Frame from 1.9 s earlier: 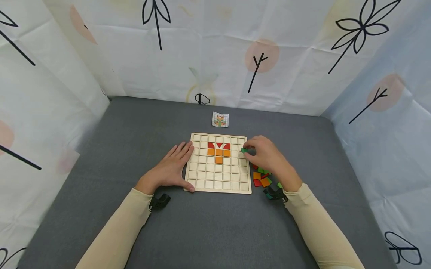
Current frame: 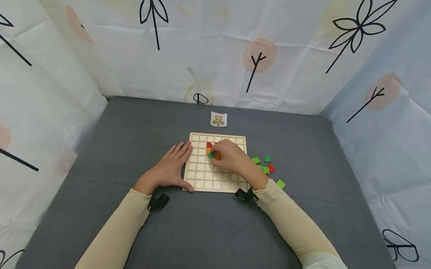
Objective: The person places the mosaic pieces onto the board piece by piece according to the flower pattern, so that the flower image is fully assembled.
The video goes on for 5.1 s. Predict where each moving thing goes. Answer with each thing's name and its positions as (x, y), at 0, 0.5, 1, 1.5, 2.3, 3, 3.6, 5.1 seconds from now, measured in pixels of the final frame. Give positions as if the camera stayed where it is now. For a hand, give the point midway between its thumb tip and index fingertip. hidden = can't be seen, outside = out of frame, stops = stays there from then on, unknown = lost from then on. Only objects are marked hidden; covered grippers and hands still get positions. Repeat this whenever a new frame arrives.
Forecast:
right hand: (209, 158) (207, 161) (207, 161) (207, 160) (209, 159) (223, 154) (236, 152) (260, 151)

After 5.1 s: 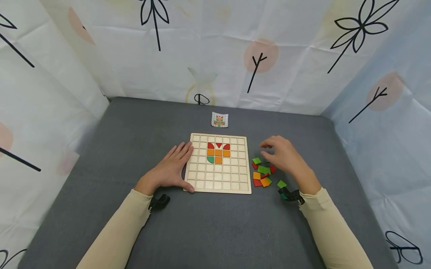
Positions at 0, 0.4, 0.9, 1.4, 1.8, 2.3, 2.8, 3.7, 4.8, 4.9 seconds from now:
right hand: (261, 151) (263, 153) (267, 157) (269, 160) stops

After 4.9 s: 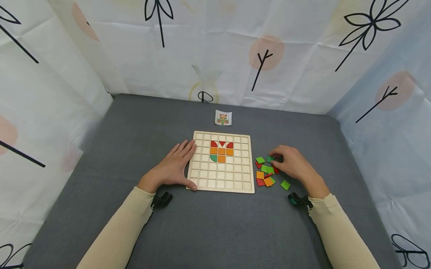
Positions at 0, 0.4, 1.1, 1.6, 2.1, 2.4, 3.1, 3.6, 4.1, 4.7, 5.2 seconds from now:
dark green quarter-circle tile: (270, 158) (270, 158) (268, 155) (262, 154) (253, 153) (248, 153) (240, 154) (234, 156) (230, 158) stops
right hand: (269, 161) (267, 161) (267, 158) (260, 156) (251, 155) (246, 155) (237, 157) (231, 159) (228, 161) stops

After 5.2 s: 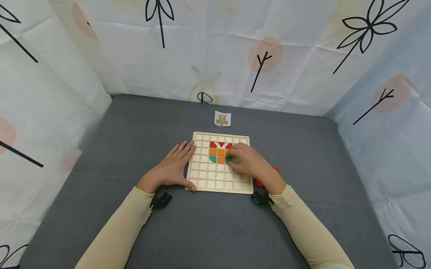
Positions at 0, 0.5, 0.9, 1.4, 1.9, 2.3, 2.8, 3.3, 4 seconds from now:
right hand: (227, 162) (228, 160) (230, 159) (243, 155) (257, 155) (263, 156) (263, 159) (259, 161) (259, 162)

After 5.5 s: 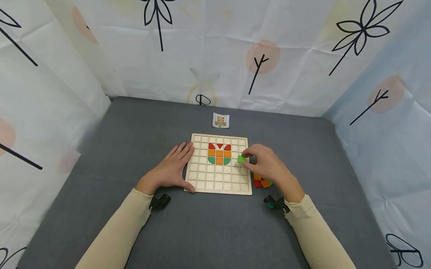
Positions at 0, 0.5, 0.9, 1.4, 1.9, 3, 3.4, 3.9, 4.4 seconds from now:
light green square tile: (242, 159) (236, 159) (233, 159) (228, 162) (224, 164) (219, 168) stops
right hand: (241, 162) (237, 162) (233, 163) (228, 165) (224, 168) (218, 171) (219, 170) (230, 162) (247, 155)

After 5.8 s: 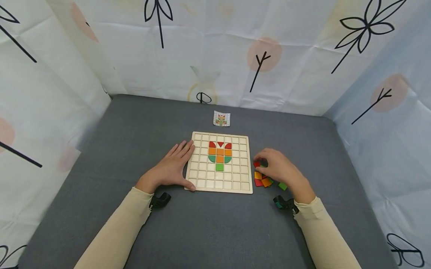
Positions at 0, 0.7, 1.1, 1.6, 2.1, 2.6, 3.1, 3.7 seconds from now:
red quarter-circle tile: (257, 164) (257, 164) (256, 161) (253, 161) (247, 160) (243, 160) (235, 163) (230, 165)
right hand: (255, 167) (254, 167) (252, 165) (253, 165) (243, 162) (239, 163) (232, 165) (227, 167)

